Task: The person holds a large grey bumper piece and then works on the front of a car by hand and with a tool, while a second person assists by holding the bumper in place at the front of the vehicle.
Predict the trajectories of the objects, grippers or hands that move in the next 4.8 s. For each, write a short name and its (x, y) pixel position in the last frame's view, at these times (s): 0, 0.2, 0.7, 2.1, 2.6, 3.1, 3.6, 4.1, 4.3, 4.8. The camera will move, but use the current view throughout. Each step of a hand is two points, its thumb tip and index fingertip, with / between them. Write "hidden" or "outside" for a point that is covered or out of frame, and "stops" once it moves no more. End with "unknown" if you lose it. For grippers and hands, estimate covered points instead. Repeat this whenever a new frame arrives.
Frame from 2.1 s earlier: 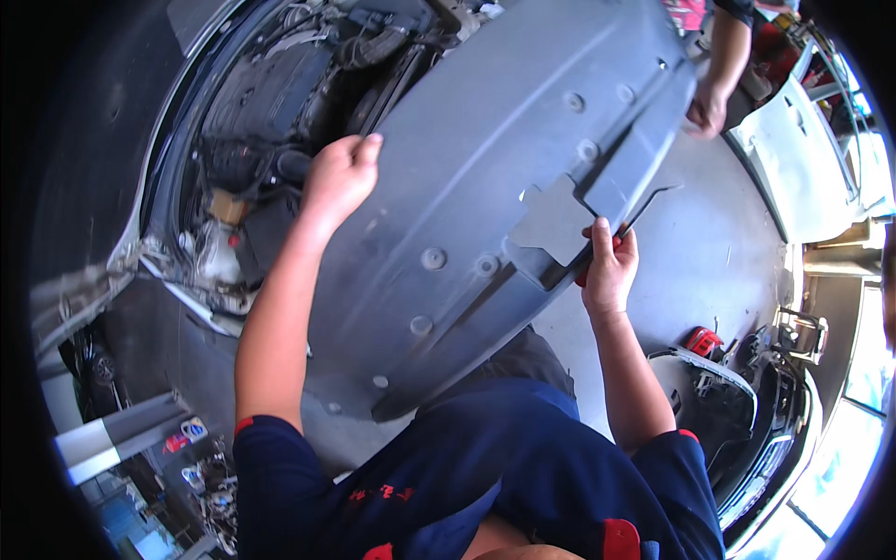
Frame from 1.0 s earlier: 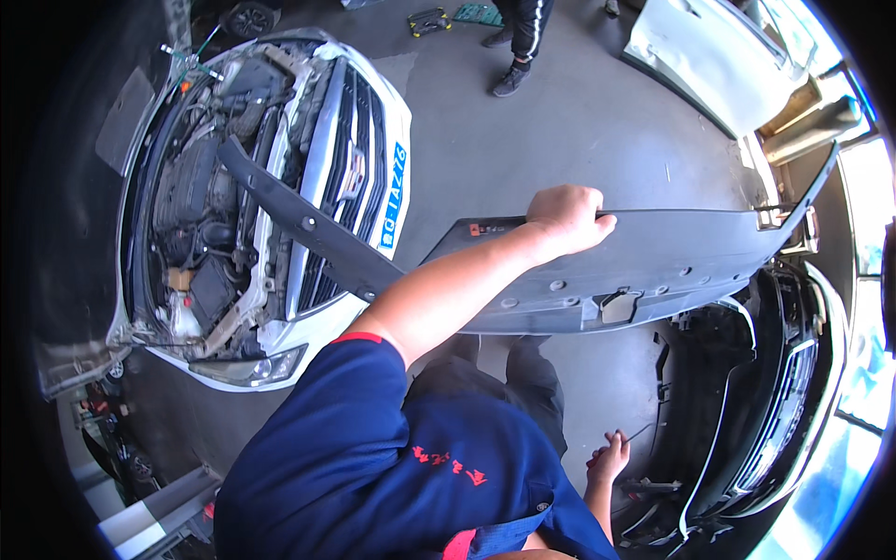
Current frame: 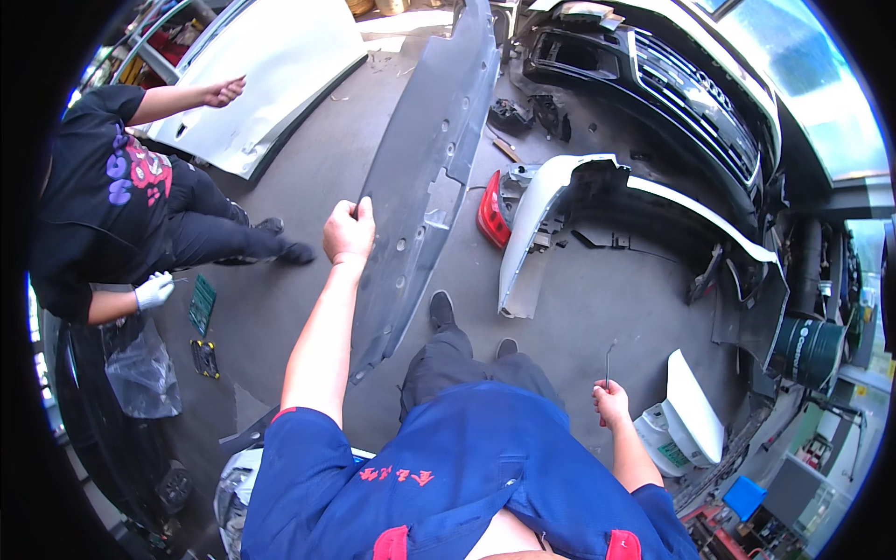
large grey plastic bumper cover panel: (420, 189) (446, 154) (537, 127) (582, 54) (545, 74) (535, 117) (533, 120) (530, 103) (544, 118) hidden
red-handled clip pry tool: (608, 378) (593, 377) (595, 372) (546, 322) (536, 311) (483, 257) (453, 238) (410, 250) (407, 267) (366, 319)
left hand: (367, 200)/(358, 217) (397, 169)/(387, 182) (489, 118)/(469, 128) (547, 20)/(529, 25) (525, 47)/(512, 49) (527, 89)/(519, 90) (523, 100)/(517, 100) (499, 85)/(496, 89) (445, 89)/(440, 90) (528, 188)/(522, 191)
right hand: (596, 389)/(596, 386) (579, 387)/(579, 384) (581, 377)/(580, 374) (533, 319)/(533, 317) (521, 309)/(519, 309) (466, 249)/(464, 257) (437, 226)/(434, 234) (395, 238)/(392, 243) (398, 251)/(398, 254) (363, 305)/(360, 302)

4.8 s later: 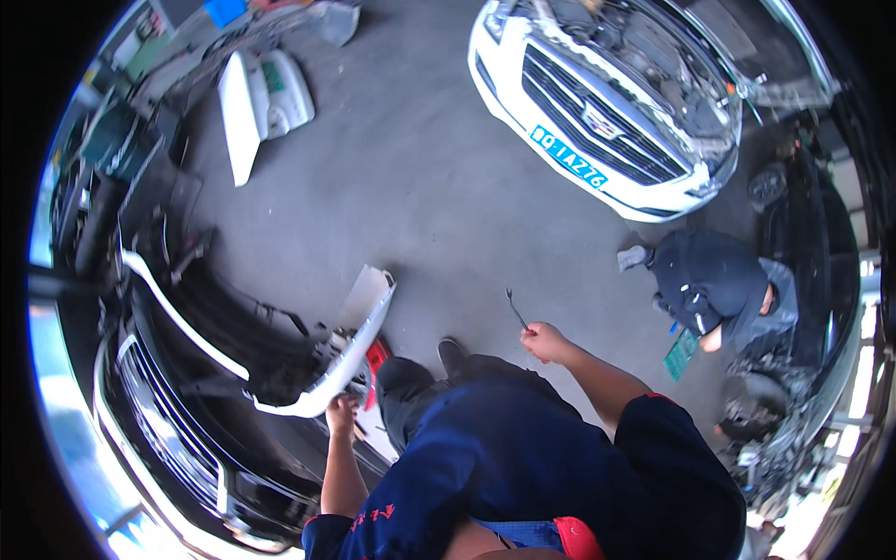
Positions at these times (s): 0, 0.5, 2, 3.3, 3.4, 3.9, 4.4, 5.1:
red-handled clip pry tool: (524, 323) (561, 313) (501, 142) (424, 77) (419, 81) (375, 80) (400, 69) (387, 51)
left hand: (344, 396)/(350, 394) (356, 319)/(354, 321) (464, 18)/(461, 21) (508, 27)/(524, 32) (508, 28)/(524, 33) (514, 25)/(521, 29) (519, 21)/(520, 28) (523, 30)/(520, 27)
right hand: (522, 338)/(524, 340) (558, 322)/(556, 324) (494, 136)/(492, 144) (420, 70)/(415, 76) (416, 74)/(411, 80) (372, 74)/(368, 78) (397, 64)/(393, 67) (387, 47)/(383, 48)

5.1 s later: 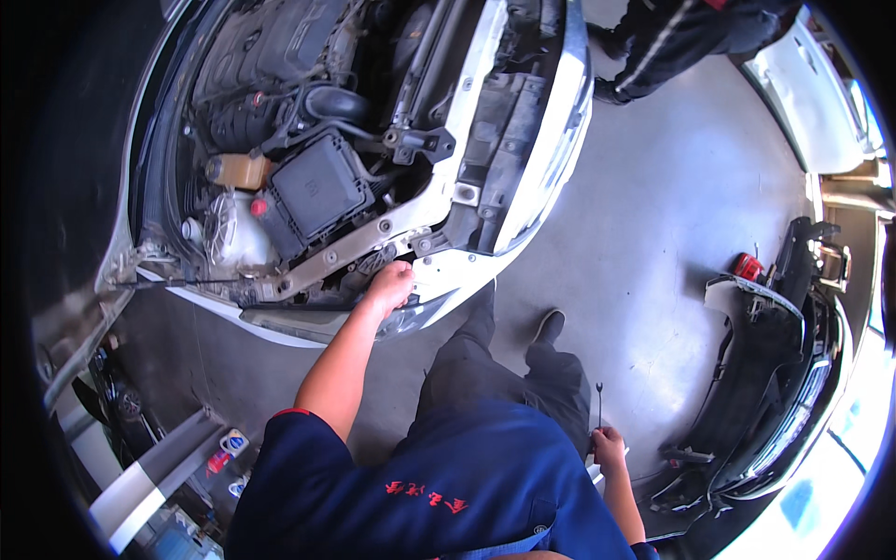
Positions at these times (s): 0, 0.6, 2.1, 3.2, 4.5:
red-handled clip pry tool: (599, 424) (663, 388) (811, 168) outside outside
left hand: (412, 270)/(413, 279) (446, 277)/(435, 275) (745, 74)/(741, 75) outside outside
right hand: (596, 430)/(594, 432) (658, 393)/(655, 394) (811, 169)/(808, 171) outside outside

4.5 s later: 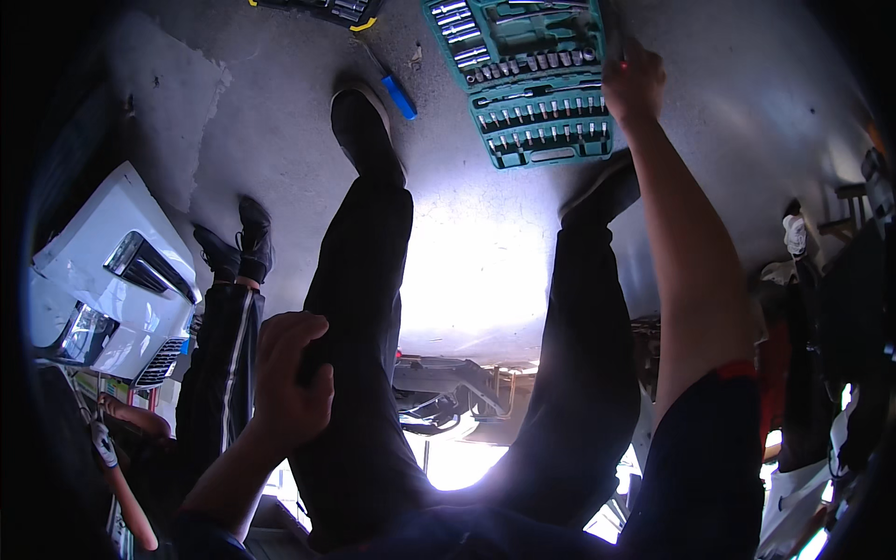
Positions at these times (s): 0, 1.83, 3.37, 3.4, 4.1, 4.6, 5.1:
red-handled clip pry tool: (617, 45) (625, 70) stops
small metal ratchet wrench: hidden (526, 59) (500, 57) (500, 56) (503, 55) (579, 159) (683, 529)
chrome deep socket: (472, 57) (472, 57) (472, 57) (472, 57) (473, 57) (463, 65) outside
left hand: (326, 365)/(318, 325) (300, 360)/(291, 320) (314, 355)/(308, 318) (315, 354)/(309, 317) (313, 354)/(306, 317) (343, 358)/(332, 325) (528, 523)/(532, 496)
right hand: (605, 54)/(618, 33) (522, 58)/(513, 47) (493, 59)/(496, 50) (493, 58)/(496, 50) (488, 55)/(493, 53) (482, 69)/(483, 70) (604, 531)/(636, 551)

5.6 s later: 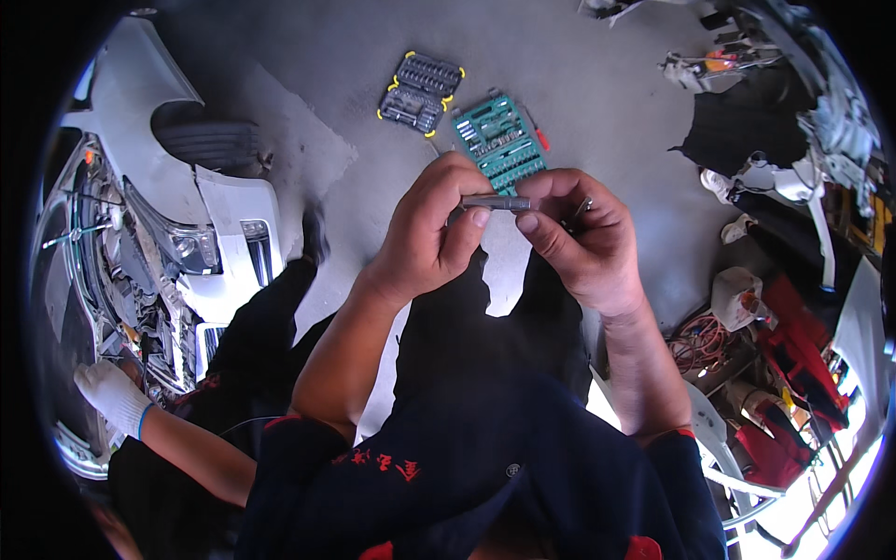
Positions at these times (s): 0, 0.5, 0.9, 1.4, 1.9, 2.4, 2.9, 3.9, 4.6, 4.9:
small metal ratchet wrench: (577, 214) (523, 479) (456, 536) (418, 448) (472, 278) (480, 172) (496, 147) (486, 145) stops
chrome deep socket: (496, 203) outside outside (382, 490) (433, 269) (455, 177) (478, 148) stops
left hand: (485, 207)/(483, 198) (386, 465)/(378, 481) (374, 525)/(365, 544) (384, 467)/(381, 462) (449, 279)/(450, 281) (457, 188)/(462, 188) (491, 213)/(493, 213) stops
right hand: (525, 224)/(524, 195) (451, 477)/(447, 474) (416, 531)/(406, 529) (406, 467)/(403, 457) (453, 291)/(449, 262) (467, 178)/(468, 181) (487, 148)/(491, 152) (477, 144)/(482, 148) stops

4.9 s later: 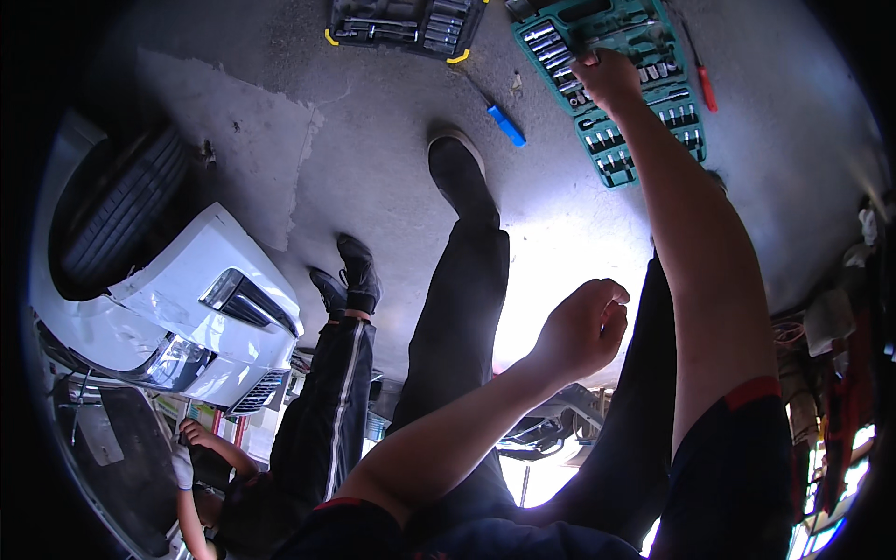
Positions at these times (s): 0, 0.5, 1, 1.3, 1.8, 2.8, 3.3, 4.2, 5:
small metal ratchet wrench: (591, 57) (592, 56) (591, 57) (589, 55) (590, 58) (589, 190) (612, 153) (636, 77) (611, 81)
left hand: (618, 309)/(620, 301) (618, 310)/(620, 302) (619, 308)/(621, 302) (619, 309)/(623, 300) (622, 309)/(624, 301) (618, 323)/(616, 313) (617, 331)/(611, 317) (625, 331)/(619, 315) (624, 326)/(618, 311)
right hand: (573, 62)/(581, 64) (574, 60)/(587, 63) (569, 67)/(582, 68) (570, 66)/(581, 66) (572, 61)/(586, 63) (577, 188)/(582, 188) (611, 156)/(605, 147) (642, 84)/(618, 68) (617, 83)/(609, 72)

